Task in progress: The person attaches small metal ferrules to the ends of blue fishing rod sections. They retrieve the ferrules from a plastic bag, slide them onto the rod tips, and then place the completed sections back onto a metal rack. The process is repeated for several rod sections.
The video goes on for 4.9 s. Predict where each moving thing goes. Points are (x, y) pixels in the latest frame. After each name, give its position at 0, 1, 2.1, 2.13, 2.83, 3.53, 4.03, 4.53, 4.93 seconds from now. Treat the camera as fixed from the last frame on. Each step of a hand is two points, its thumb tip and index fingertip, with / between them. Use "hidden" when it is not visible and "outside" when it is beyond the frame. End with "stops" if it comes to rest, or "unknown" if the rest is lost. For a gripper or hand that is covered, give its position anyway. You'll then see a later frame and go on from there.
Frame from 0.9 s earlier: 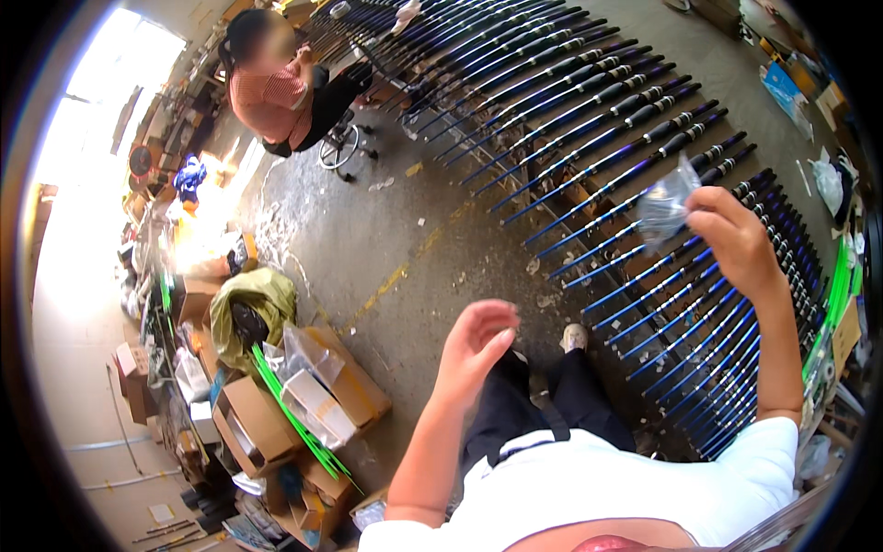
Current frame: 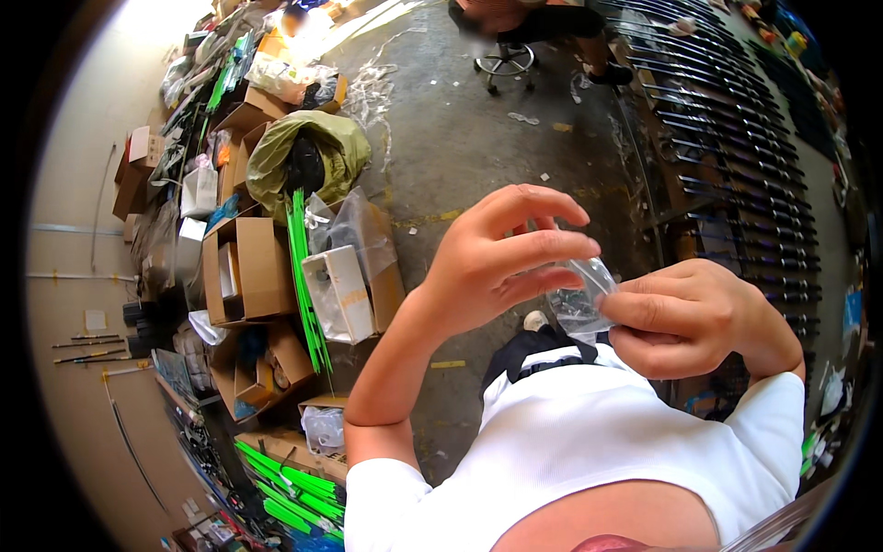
small clear plastic bag of metal parts: (581, 297) outside (507, 48) (516, 64) (579, 355) (544, 302) (444, 318) (343, 308) (327, 314)
blue round rolling stool: hidden hidden (558, 448) (558, 448) (558, 448) (558, 448) (571, 434) (590, 391) (525, 264)
left hand: (573, 284)/(576, 258) (420, 4)/outside (485, 53)/(489, 35) (491, 67)/(496, 47) (566, 357)/(582, 359) (534, 295)/(534, 294) (443, 306)/(441, 300) (341, 301)/(337, 298) (322, 299)/(318, 299)
right hand: (632, 324)/(637, 334) outside (501, 57)/(519, 42) (511, 73)/(532, 63) (568, 377)/(565, 382) (525, 462)/(519, 454) (536, 445)/(532, 437) (572, 407)/(568, 402) (541, 301)/(550, 305)

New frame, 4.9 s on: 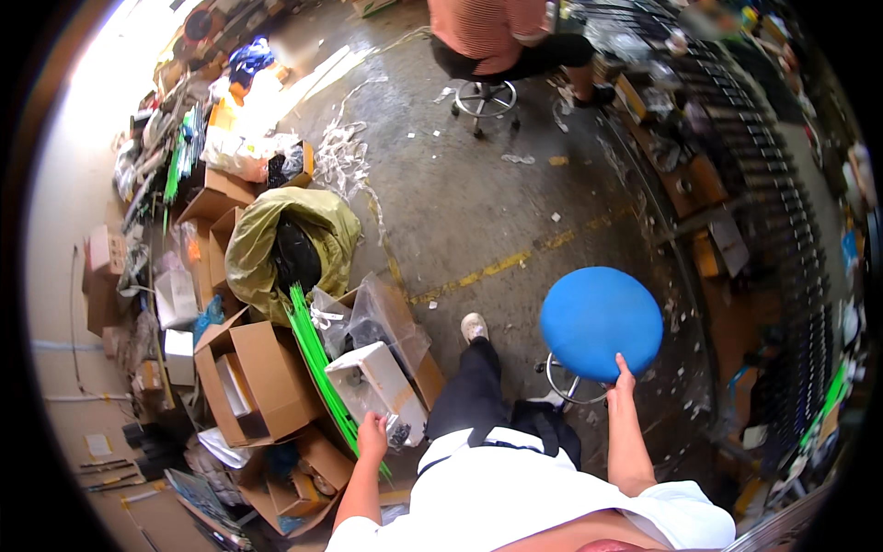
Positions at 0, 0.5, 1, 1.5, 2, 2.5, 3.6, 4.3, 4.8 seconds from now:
small clear plastic bag of metal parts: (396, 431) (339, 373) (352, 339) (256, 216) (260, 111) (258, 28) outside outside outside
blue round rolling stool: (600, 323) (432, 182) (324, 96) (319, 43) outside (436, 0) (446, 7) stops
left hand: (384, 416)/(379, 416) (329, 370)/(329, 373) (334, 344)/(332, 346) (248, 215)/(248, 218) (246, 109)/(245, 112) (256, 24)/(253, 26) outside outside outside
right hand: (618, 353)/(621, 352) (478, 190)/(490, 183) (355, 86)/(365, 86) (341, 42)/(352, 44) outside/(396, 5) (435, 15)/(440, 24) outside outside outside

